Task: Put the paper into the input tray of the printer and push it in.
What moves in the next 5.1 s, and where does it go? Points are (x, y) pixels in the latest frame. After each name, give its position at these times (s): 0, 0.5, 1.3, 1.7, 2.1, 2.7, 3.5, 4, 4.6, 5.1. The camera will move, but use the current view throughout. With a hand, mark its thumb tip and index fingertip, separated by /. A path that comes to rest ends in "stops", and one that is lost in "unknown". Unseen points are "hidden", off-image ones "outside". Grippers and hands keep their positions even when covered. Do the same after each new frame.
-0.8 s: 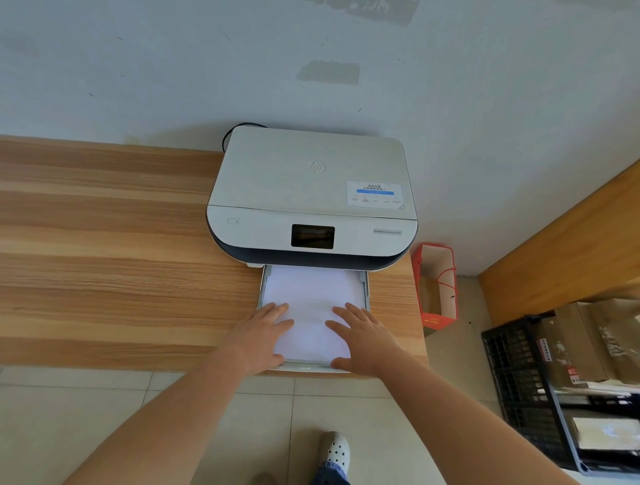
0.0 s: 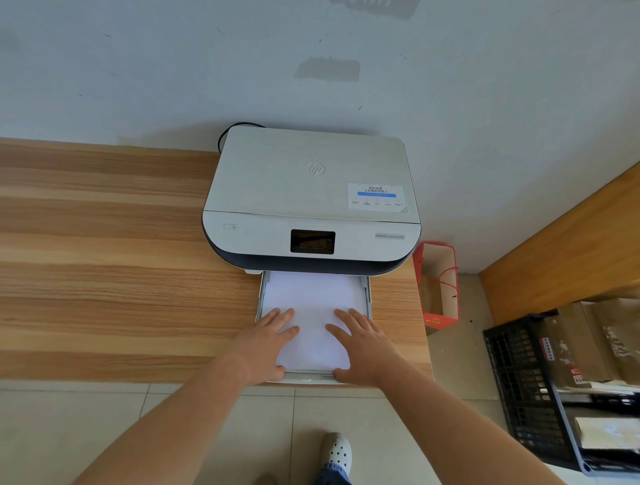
printer input tray: (313, 330) (313, 330) (313, 330) (313, 330) (313, 330) (313, 330) (313, 330) (313, 330) (314, 323) (317, 306)
stack of white paper: (313, 321) (314, 321) (314, 321) (314, 321) (314, 321) (314, 321) (314, 321) (314, 321) (314, 315) (317, 299)
left hand: (287, 362)/(301, 319) (285, 361)/(302, 317) (287, 345)/(286, 298) (263, 295)/(256, 306) (261, 296)/(257, 308) (264, 295)/(260, 307) (280, 315)/(271, 309) (296, 386)/(300, 331) (295, 363)/(298, 309) (294, 336)/(292, 281)
right hand: (332, 366)/(326, 319) (332, 366)/(327, 317) (350, 309)/(358, 290) (370, 299)/(371, 304) (375, 308)/(373, 314) (373, 309)/(369, 312) (354, 312)/(363, 306) (332, 390)/(335, 334) (336, 365)/(334, 308) (338, 334)/(338, 278)

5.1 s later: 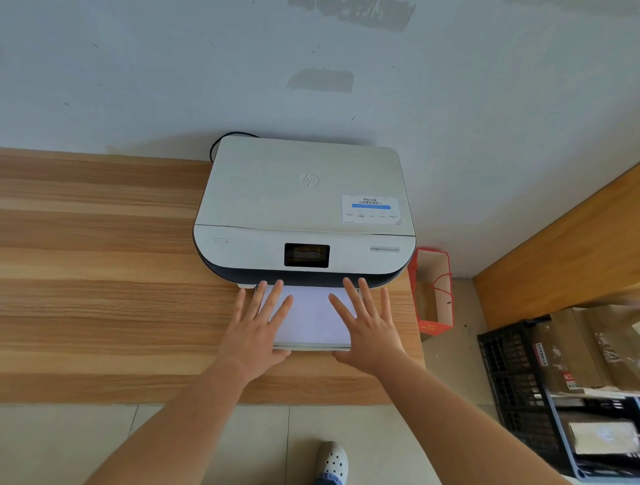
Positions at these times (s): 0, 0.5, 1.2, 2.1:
printer input tray: (312, 320) (312, 305) (311, 297) (313, 289)
stack of white paper: (312, 314) (312, 297) (311, 291) hidden
left hand: (288, 353)/(286, 295) (291, 315)/(289, 264) (283, 302)/(287, 259) (271, 298)/(286, 257)
right hand: (333, 350)/(333, 292) (338, 313)/(334, 262) (339, 304)/(334, 259) (342, 289)/(335, 259)

